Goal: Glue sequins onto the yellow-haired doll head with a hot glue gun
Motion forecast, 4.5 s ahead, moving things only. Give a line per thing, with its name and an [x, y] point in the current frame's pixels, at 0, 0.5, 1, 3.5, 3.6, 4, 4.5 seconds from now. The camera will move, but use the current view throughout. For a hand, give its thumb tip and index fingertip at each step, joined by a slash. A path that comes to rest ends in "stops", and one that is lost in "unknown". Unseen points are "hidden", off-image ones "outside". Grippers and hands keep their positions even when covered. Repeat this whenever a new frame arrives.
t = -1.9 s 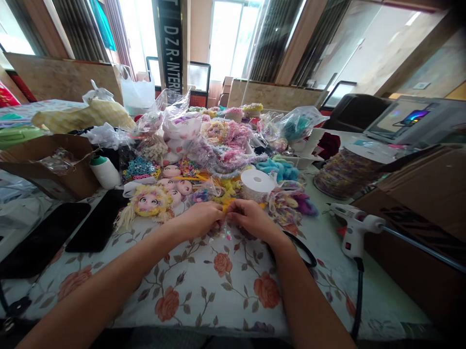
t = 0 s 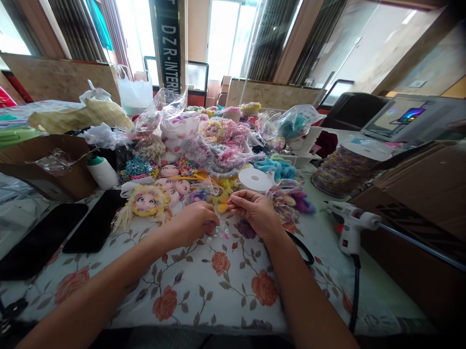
left hand: [213, 227]/[218, 228] [216, 229]/[218, 236] [211, 208]/[213, 215] unknown

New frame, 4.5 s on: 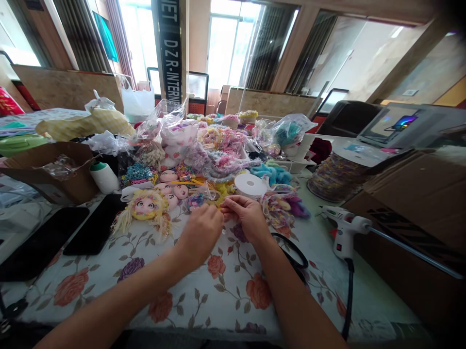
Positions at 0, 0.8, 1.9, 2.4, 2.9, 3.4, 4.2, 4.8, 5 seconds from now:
small clear bag of sequins: [196, 202] [196, 202] [196, 205] [195, 206] [191, 201] [185, 201] [194, 194] hidden hidden
left hand: [220, 218]/[220, 224] [217, 204]/[220, 206] [192, 202]/[199, 199] [189, 202]/[198, 198] [183, 197]/[193, 191] [181, 194]/[190, 190] [172, 191]/[181, 181] [200, 229]/[197, 196] [200, 217]/[193, 189]
right hand: [224, 198]/[225, 201] [216, 208]/[214, 207] [201, 187]/[200, 188] [198, 192]/[199, 197] [196, 187]/[194, 193] [191, 187]/[190, 192] [201, 181]/[201, 185] [194, 190]/[184, 172] [181, 209]/[168, 201]

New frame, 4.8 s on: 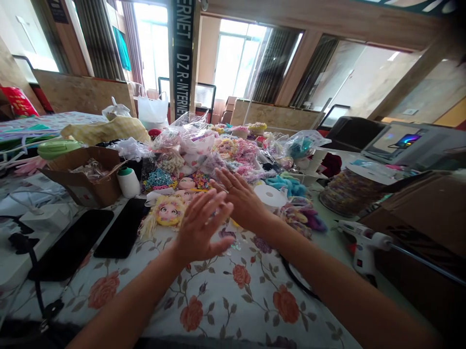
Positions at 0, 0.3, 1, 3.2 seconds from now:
left hand: [236, 240]/[235, 208] [236, 227]/[231, 201] [211, 200]/[213, 208] [206, 234]/[206, 240]
right hand: [219, 200]/[210, 182] [207, 218]/[194, 209] [214, 232]/[213, 231] [296, 258]/[288, 244]

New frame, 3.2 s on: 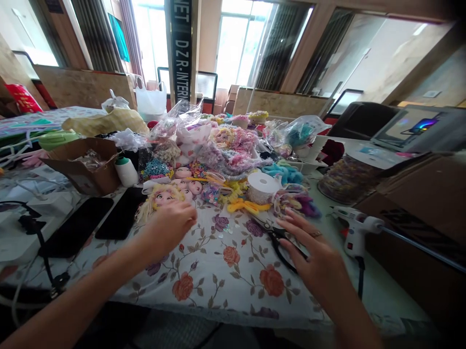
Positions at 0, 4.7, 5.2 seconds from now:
left hand: [196, 216]/[196, 221] [213, 219]/[207, 223] [213, 218]/[207, 222]

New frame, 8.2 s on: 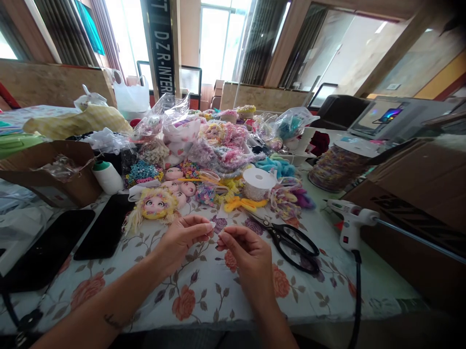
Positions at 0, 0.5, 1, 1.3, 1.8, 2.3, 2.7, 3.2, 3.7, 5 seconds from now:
small pale sequin: [213, 225] [215, 234] [217, 235] [217, 234] [218, 234] [217, 236] [217, 235] [218, 235] [218, 234] [218, 231]
left hand: [213, 225]/[211, 227] [218, 229]/[214, 231] [220, 232]/[216, 233] [219, 232]/[217, 234] [219, 233]/[217, 235] [220, 233]/[217, 236] [220, 233]/[218, 238] [220, 234]/[218, 238] [221, 231]/[217, 235] [219, 229]/[215, 233]
right hand: [222, 233]/[224, 232] [221, 236]/[226, 233] [222, 235]/[227, 229] [222, 234]/[228, 228] [221, 234]/[228, 228] [221, 234]/[226, 229] [221, 235]/[226, 230] [222, 235]/[226, 230] [221, 234]/[220, 238] [248, 228]/[247, 224]

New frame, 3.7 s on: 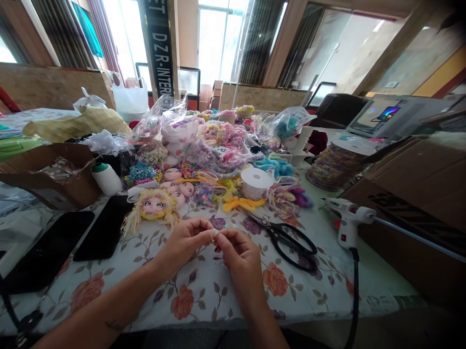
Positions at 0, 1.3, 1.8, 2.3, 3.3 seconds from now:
white hot glue gun: [349, 215] [349, 215] [362, 222] [370, 227] [248, 255]
small pale sequin: [216, 234] [215, 230] [211, 226] [204, 218] [206, 219]
left hand: [219, 230]/[215, 234] [216, 229]/[213, 232] [214, 225]/[210, 229] [206, 217]/[203, 221] [208, 218]/[205, 222]
right hand: [219, 233]/[217, 237] [246, 227]/[245, 223] unknown

